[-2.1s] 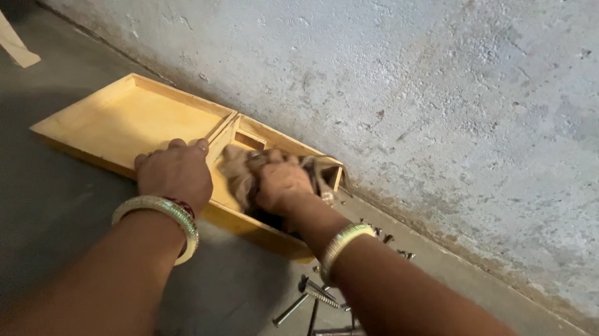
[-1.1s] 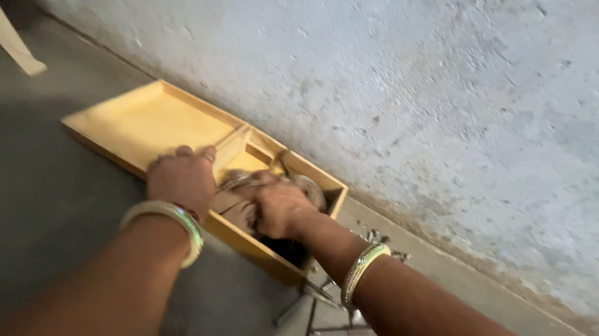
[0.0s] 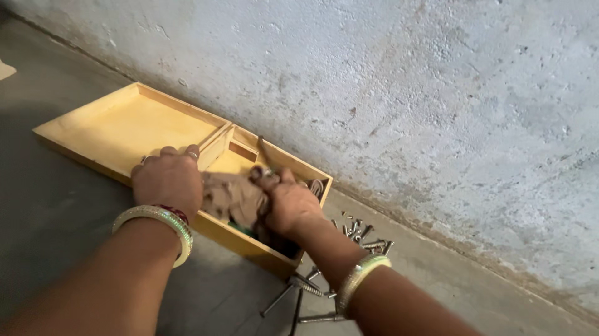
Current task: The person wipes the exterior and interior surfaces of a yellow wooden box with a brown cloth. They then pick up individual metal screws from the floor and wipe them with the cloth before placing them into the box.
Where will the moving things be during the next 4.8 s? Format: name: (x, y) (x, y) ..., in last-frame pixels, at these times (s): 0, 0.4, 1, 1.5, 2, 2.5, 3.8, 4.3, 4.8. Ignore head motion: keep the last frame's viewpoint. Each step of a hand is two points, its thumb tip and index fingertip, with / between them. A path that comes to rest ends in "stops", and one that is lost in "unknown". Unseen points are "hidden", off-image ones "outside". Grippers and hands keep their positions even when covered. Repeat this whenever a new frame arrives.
yellow wooden box with hinged lid: (204, 168) (202, 168) (203, 168) (202, 166) (203, 167) (200, 167) (186, 165) (203, 176) (203, 177)
brown cloth: (251, 198) (250, 196) (245, 185) (244, 185) (255, 180) (245, 210) (221, 157) (221, 198) (281, 229)
left hand: (188, 170)/(188, 160) (189, 168)/(186, 159) (199, 172)/(191, 158) (188, 170)/(190, 156) (191, 167)/(192, 154) (191, 172)/(190, 158) (206, 168)/(203, 158) (177, 191)/(174, 180) (188, 170)/(187, 168)
right hand: (267, 215)/(255, 176) (267, 200)/(263, 174) (245, 210)/(251, 185) (248, 192)/(244, 164) (268, 178)/(270, 159) (253, 214)/(224, 204) (217, 167)/(212, 129) (216, 208)/(203, 169) (299, 251)/(277, 240)

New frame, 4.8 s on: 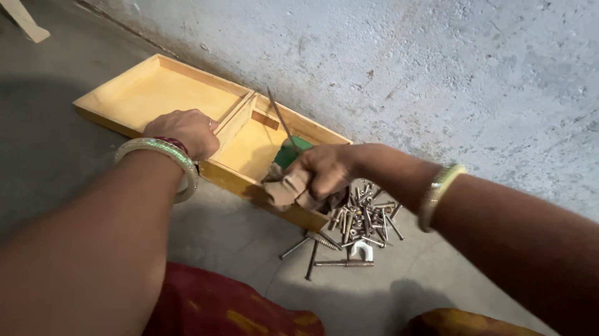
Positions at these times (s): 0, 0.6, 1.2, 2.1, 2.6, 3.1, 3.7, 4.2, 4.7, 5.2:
yellow wooden box with hinged lid: (225, 138) (227, 136) (314, 146) (415, 112) (353, 105) (331, 93) (336, 100) (339, 100) (339, 107) (338, 115)
brown cloth: (298, 187) (278, 162) (479, 51) outside (583, 116) (498, 111) (489, 121) (494, 140) (466, 133) (455, 125)
left hand: (212, 130)/(210, 130) (218, 146)/(234, 135) (326, 188)/(336, 126) (544, 150)/(519, 89) (456, 162)/(433, 96) (395, 143)/(377, 99) (382, 143)/(372, 95) (374, 156)/(370, 111) (381, 152)/(389, 93) (392, 151)/(379, 100)
right hand: (315, 206)/(293, 198) (290, 180)/(282, 159) (473, 75)/(495, 34) outside (490, 146)/outside (446, 121)/(489, 51) (460, 123)/(512, 60) (471, 104)/(493, 86) (455, 132)/(484, 86) (444, 132)/(490, 78)

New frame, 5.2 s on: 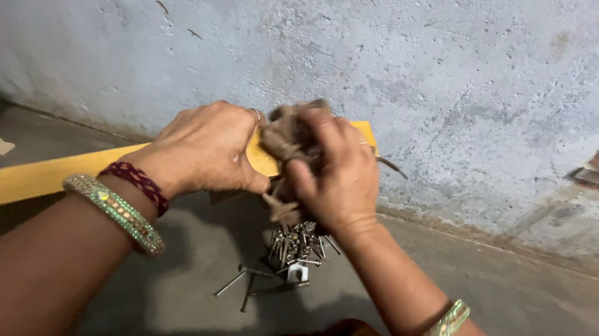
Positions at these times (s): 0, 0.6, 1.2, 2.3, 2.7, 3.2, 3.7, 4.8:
yellow wooden box with hinged lid: (206, 168) (203, 162) (205, 178) (214, 198) (210, 175) (194, 202) (178, 190) (165, 204)
brown cloth: (299, 154) (340, 164) (326, 137) (337, 180) (274, 213) (324, 197) (255, 186) (261, 185)
left hand: (259, 185)/(244, 148) (244, 186)/(248, 142) (264, 122)/(252, 122) (280, 144)/(267, 146) (266, 111)/(266, 102) (258, 152)/(259, 141) (246, 127)/(237, 129) (198, 84)/(210, 107)
right hand: (297, 161)/(307, 116) (339, 137)/(356, 112) (291, 149)/(327, 97) (361, 130)/(373, 111) (298, 165)/(311, 140) (347, 150)/(359, 138) (278, 141)/(285, 114) (261, 209)/(247, 167)

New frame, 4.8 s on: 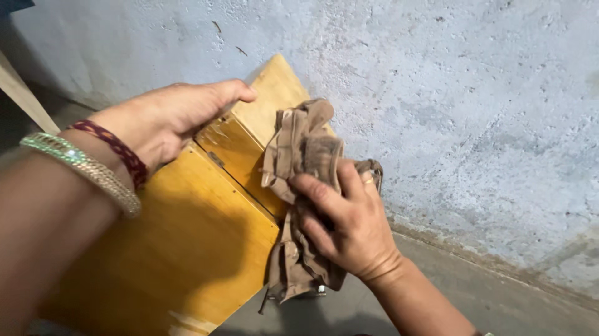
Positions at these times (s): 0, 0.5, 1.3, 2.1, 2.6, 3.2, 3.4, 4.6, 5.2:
yellow wooden box with hinged lid: (215, 201) (198, 205) (196, 191) (200, 202) (178, 204) (170, 205) (163, 229) (197, 197) (185, 175)
brown cloth: (304, 191) (305, 173) (310, 183) (264, 146) (266, 176) (294, 205) (247, 178) (235, 194) (233, 195)
left hand: (257, 97)/(262, 117) (244, 93)/(251, 112) (221, 77)/(220, 94) (195, 87)/(200, 108) (184, 90)/(200, 111) (198, 108)/(206, 127) (189, 118)/(194, 135) (194, 114)/(199, 120) (167, 106)/(161, 107)
right hand: (302, 213)/(294, 173) (308, 214)/(256, 199) (299, 210)/(263, 195) (246, 185)/(211, 168) (250, 206)/(215, 186) (283, 230)/(253, 200) (228, 205)/(201, 170) (211, 181)/(206, 143) (204, 200)/(209, 151)

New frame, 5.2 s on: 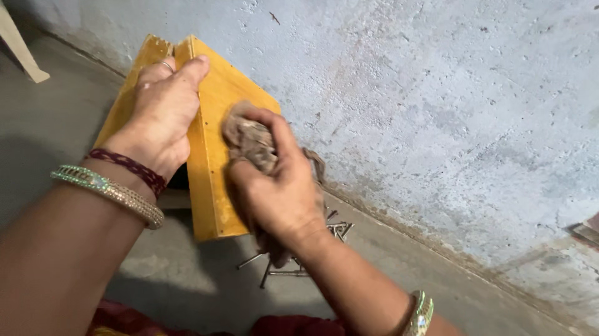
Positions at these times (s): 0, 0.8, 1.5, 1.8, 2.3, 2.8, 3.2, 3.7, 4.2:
yellow wooden box with hinged lid: (206, 140) (217, 150) (219, 157) (224, 156) (233, 169) (241, 174) (231, 166) (245, 173) (258, 182)
brown cloth: (267, 168) (253, 143) (260, 128) (294, 142) (300, 137) (277, 133) (306, 151) (312, 136) (287, 127)
left hand: (204, 62)/(189, 62) (204, 69)/(212, 73) (205, 75)/(220, 74) (216, 73)/(218, 73) (222, 80)/(224, 77) (223, 84)/(233, 83) (201, 73)/(207, 78) (219, 78)/(231, 82) (227, 87)/(239, 91)
right hand: (241, 169)/(246, 119) (211, 119)/(233, 71) (221, 114)/(250, 50) (272, 134)/(309, 94) (270, 99)/(302, 73) (240, 122)/(265, 71) (282, 157)/(304, 120) (281, 120)/(311, 78) (250, 122)/(270, 60)

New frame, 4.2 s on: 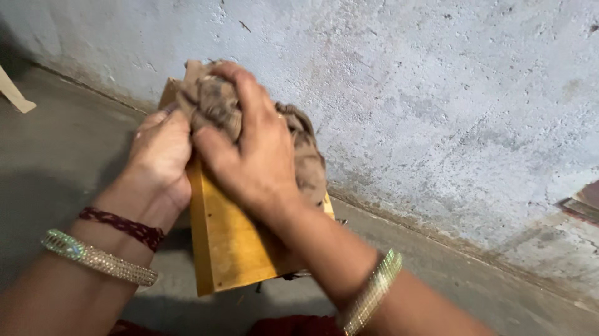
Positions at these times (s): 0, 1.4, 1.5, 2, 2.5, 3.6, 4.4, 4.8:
yellow wooden box with hinged lid: (234, 187) (156, 178) (153, 177) (154, 161) (147, 162) (151, 152) (129, 149) (166, 153)
brown cloth: (251, 131) (221, 125) (218, 125) (215, 144) (214, 177) (202, 175) (207, 164) (216, 132)
left hand: (191, 96)/(206, 99) (112, 62)/(204, 70) (102, 62)/(191, 65) (101, 54)/(187, 66) (70, 39)/(171, 47) (137, 56)/(189, 80) (93, 34)/(216, 76) (131, 47)/(219, 89)
right hand: (212, 130)/(226, 67) (188, 131)/(174, 73) (190, 132)/(173, 77) (209, 180)/(190, 134) (215, 224)/(190, 169) (201, 242)/(177, 158) (219, 206)/(180, 145) (215, 152)/(191, 87)

